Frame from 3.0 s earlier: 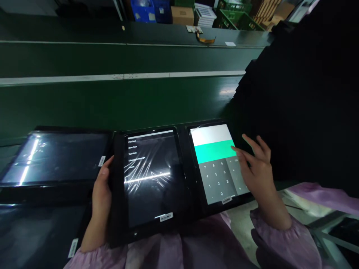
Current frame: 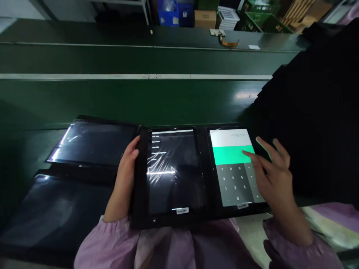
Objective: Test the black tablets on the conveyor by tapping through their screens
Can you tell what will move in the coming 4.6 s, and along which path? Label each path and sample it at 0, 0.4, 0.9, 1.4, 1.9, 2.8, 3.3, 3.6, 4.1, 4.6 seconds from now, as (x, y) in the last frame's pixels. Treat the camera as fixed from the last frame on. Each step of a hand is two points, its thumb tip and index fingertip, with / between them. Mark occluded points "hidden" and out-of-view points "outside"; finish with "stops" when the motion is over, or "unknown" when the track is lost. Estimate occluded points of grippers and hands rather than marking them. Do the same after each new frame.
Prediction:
left hand: (141, 146)/(142, 136) (153, 142)/(145, 125) (148, 142)/(145, 128) (147, 143)/(148, 129) (148, 146)/(146, 128) (148, 145)/(147, 129) (153, 146)/(148, 128) (153, 141)/(148, 126) stops
right hand: (251, 159)/(239, 153) (252, 160)/(239, 153) (232, 155)/(225, 146) (237, 158)/(228, 149) (220, 178)/(209, 176) (229, 160)/(218, 151) (248, 156)/(233, 152) (237, 150)/(226, 143) (227, 156)/(217, 155) (232, 147)/(223, 141)

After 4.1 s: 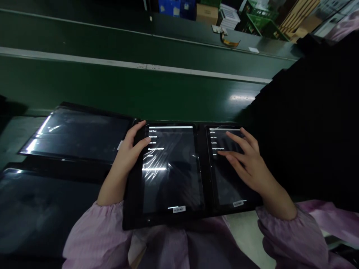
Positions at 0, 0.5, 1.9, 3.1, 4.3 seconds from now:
right hand: (227, 156)/(217, 154) (233, 147)/(223, 140) (246, 200)/(234, 203) (244, 167)/(231, 158) (230, 165)/(217, 160)

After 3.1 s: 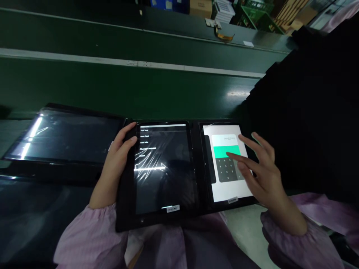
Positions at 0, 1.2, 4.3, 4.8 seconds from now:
black tray with two tablets: (49, 172) (49, 172) hidden (189, 180)
right hand: (237, 163)/(224, 155) (223, 162)/(210, 157) (258, 149)/(249, 149) (312, 159)/(276, 136)

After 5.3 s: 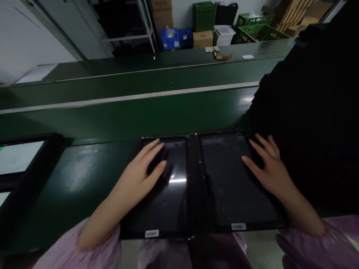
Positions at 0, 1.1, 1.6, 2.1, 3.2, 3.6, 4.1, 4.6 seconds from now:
black tray with two tablets: (196, 185) (197, 183) (197, 170) stops
left hand: (162, 159)/(161, 144) (118, 203)/(133, 198) (129, 197)/(130, 181) (138, 176)/(117, 159) (147, 201)/(126, 170) (137, 191)/(119, 169) (138, 205)/(123, 175) (132, 202)/(121, 175)
right hand: (242, 158)/(244, 142) (269, 174)/(253, 161) (268, 160)/(249, 153) (258, 217)/(242, 214) (251, 187)/(235, 178) (251, 199)/(233, 195) (230, 206)/(219, 206) (235, 201)/(219, 201)

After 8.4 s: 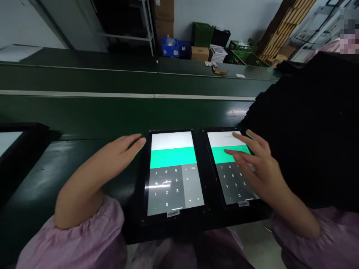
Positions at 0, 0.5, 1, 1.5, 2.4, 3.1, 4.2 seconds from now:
left hand: (142, 139)/(139, 137) (131, 147)/(129, 141) (152, 160)/(146, 135) (155, 167)/(154, 139) (145, 148)/(135, 132) (154, 143)/(147, 127) (153, 144)/(153, 130)
right hand: (234, 158)/(221, 154) (188, 158)/(181, 158) (187, 160)/(181, 159) (178, 168)/(169, 165) (206, 147)/(199, 144) (230, 149)/(223, 144) (235, 151)/(224, 151)

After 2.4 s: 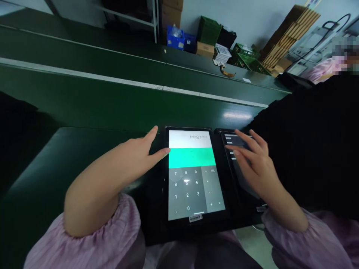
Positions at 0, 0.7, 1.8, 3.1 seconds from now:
left hand: (168, 145)/(152, 125) (174, 140)/(162, 121) (175, 141)/(169, 125) (168, 132)/(154, 115)
right hand: (234, 151)/(222, 146) (258, 155)/(244, 148) (262, 158)/(245, 156) (257, 158)/(242, 152)

